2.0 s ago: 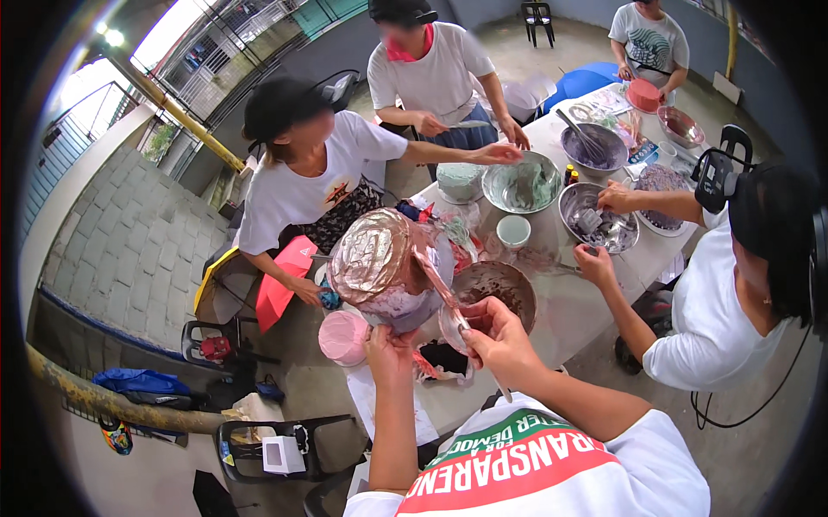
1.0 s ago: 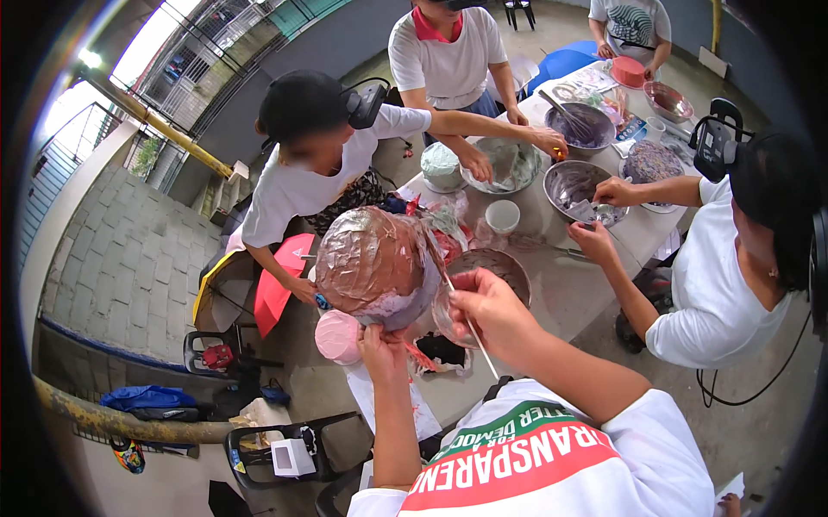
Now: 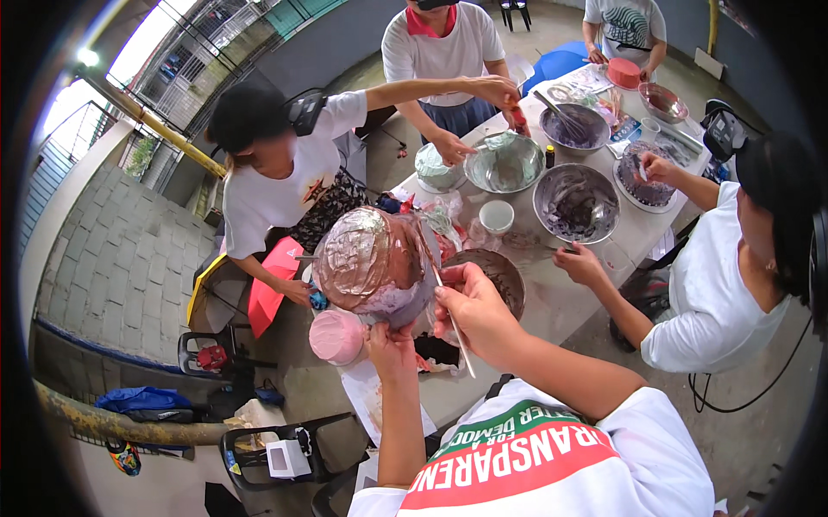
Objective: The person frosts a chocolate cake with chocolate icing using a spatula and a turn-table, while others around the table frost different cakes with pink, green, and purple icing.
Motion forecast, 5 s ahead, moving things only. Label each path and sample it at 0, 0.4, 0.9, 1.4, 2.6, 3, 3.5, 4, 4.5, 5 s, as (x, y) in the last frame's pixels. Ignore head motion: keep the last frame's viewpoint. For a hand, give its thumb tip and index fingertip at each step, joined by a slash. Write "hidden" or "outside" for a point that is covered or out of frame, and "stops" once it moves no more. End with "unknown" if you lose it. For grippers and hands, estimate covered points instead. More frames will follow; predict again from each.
chocolate-frosted cake on round board: (374, 264) (371, 261) (371, 257) (371, 254) (360, 251) (362, 243) (366, 254) (377, 250) (371, 254) (378, 252)
white-handled icing spatula: (441, 287) (430, 292) (428, 291) (423, 287) (465, 204) (462, 214) (485, 244) (492, 228) (503, 229) (467, 237)
left hand: (385, 319)/(382, 306) (383, 318)/(379, 305) (382, 315)/(383, 308) (380, 313)/(382, 307) (356, 302)/(362, 291) (359, 311)/(361, 297) (361, 319)/(362, 303) (370, 319)/(367, 306) (369, 317)/(366, 304) (374, 318)/(372, 302)
right hand: (438, 291)/(441, 283) (431, 308)/(435, 292) (431, 308)/(436, 295) (428, 306)/(432, 292) (479, 203)/(472, 196) (474, 220)/(481, 217) (493, 249)/(495, 244) (500, 233)/(505, 235) (514, 238)/(517, 245) (479, 242)/(482, 252)

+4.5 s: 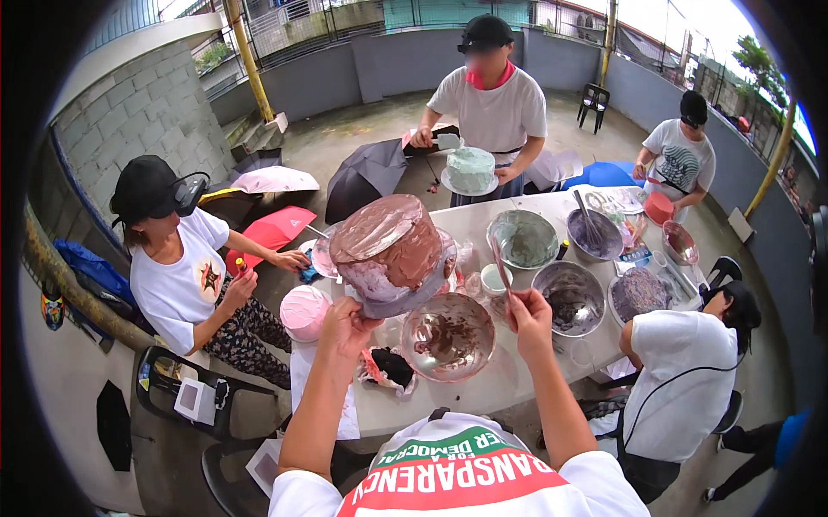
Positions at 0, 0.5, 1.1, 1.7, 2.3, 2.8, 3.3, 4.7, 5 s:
chocolate-frosted cake on round board: (389, 253) (397, 255) (401, 251) (400, 250) (397, 251) (400, 254) (412, 254) (390, 252) (387, 249)
white-handled icing spatula: (506, 284) (478, 276) (480, 270) (471, 280) (468, 287) (470, 300) (507, 271) (496, 295) (538, 239)
left hand: (360, 304)/(363, 292) (366, 306)/(371, 293) (368, 304)/(373, 292) (371, 300)/(376, 288) (374, 302)/(375, 290) (377, 303)/(379, 292) (380, 302)/(381, 298) (359, 308)/(363, 298) (355, 301)/(361, 291)
right hand: (511, 295)/(511, 302) (485, 285)/(483, 293) (484, 279)/(483, 285) (474, 281)/(473, 283) (469, 284)/(470, 289) (470, 308)/(474, 314) (498, 280)/(503, 280) (509, 284)/(505, 280) (556, 254)/(548, 239)

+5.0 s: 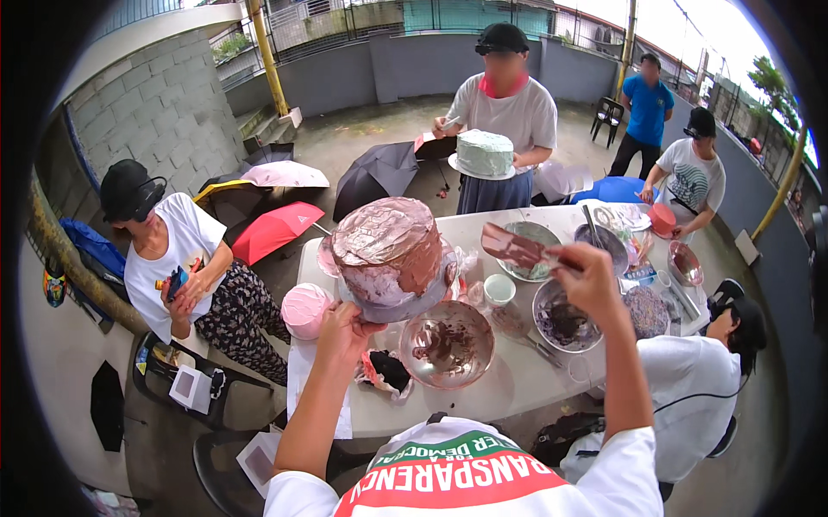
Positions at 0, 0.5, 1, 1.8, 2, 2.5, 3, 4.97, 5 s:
chocolate-frosted cake on round board: (389, 256) (395, 259) (394, 257) (402, 257) (401, 257) (412, 257) (406, 254) (393, 261) (393, 262)
white-handled icing spatula: (541, 255) (514, 248) (510, 246) (505, 264) (499, 267) (488, 251) (475, 232) (481, 201) (483, 200)
left hand: (355, 306)/(361, 296) (358, 304)/(366, 298) (359, 302)/(368, 293) (371, 301)/(379, 293) (376, 299)/(383, 292) (390, 303)/(390, 297) (381, 303)/(382, 296) (364, 314)/(366, 309) (364, 314)/(366, 309)
right hand: (558, 271)/(550, 255) (538, 250)/(529, 240) (532, 247)/(524, 239) (531, 261)/(521, 254) (524, 266)/(517, 262) (473, 253)/(473, 251) (466, 243)/(466, 239) (464, 216)/(461, 203) (466, 213)/(464, 200)

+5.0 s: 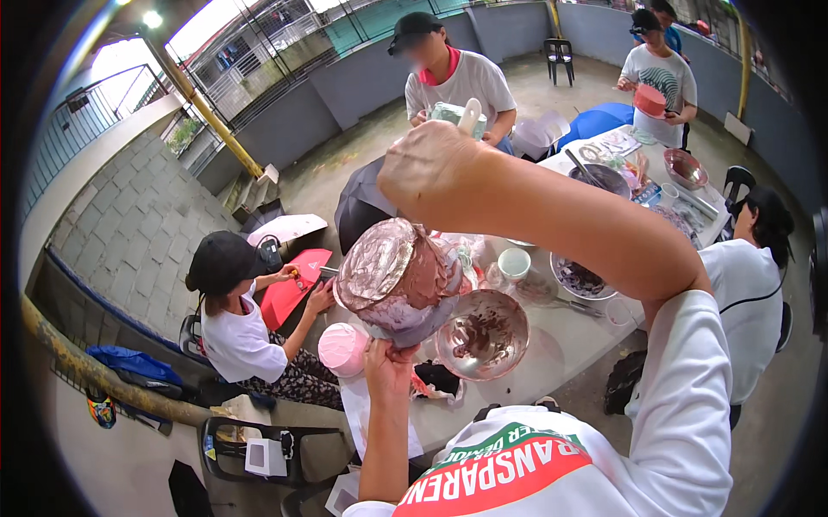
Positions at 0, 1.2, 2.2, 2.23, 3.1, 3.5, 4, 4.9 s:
white-handled icing spatula: (445, 191) (445, 176) (445, 237) (444, 235) (450, 215) (449, 221) (450, 235) (461, 246)
right hand: (434, 211)/(427, 198) (433, 202)/(433, 196) (441, 245)/(437, 239) (439, 244)/(434, 238) (437, 230)/(437, 227) (438, 236)/(441, 234) (437, 255)/(439, 250) (444, 261)/(445, 256)

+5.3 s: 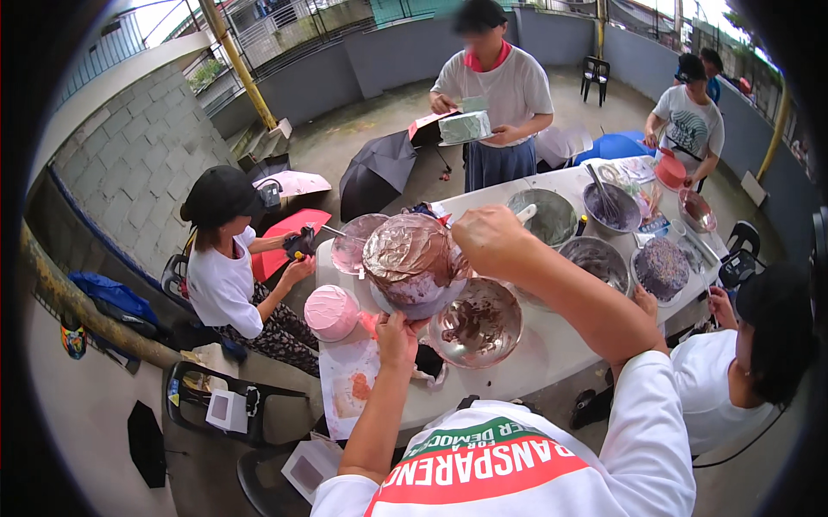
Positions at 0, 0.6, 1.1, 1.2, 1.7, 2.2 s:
chocolate-frosted cake on round board: (413, 262) (409, 261) (400, 255) (395, 252) (390, 247) (390, 247)
white-handled icing spatula: (486, 242) (480, 219) (488, 232) (488, 231) (456, 227) (446, 234)
left hand: (402, 309)/(402, 301) (401, 306)/(402, 296) (386, 300)/(390, 286) (385, 298)/(388, 283) (388, 291)/(387, 275) (388, 291)/(386, 278)
right hand: (475, 249)/(475, 243) (477, 222)/(474, 217) (506, 225)/(504, 221) (506, 225)/(504, 222) (457, 230)/(455, 226) (443, 232)/(437, 228)

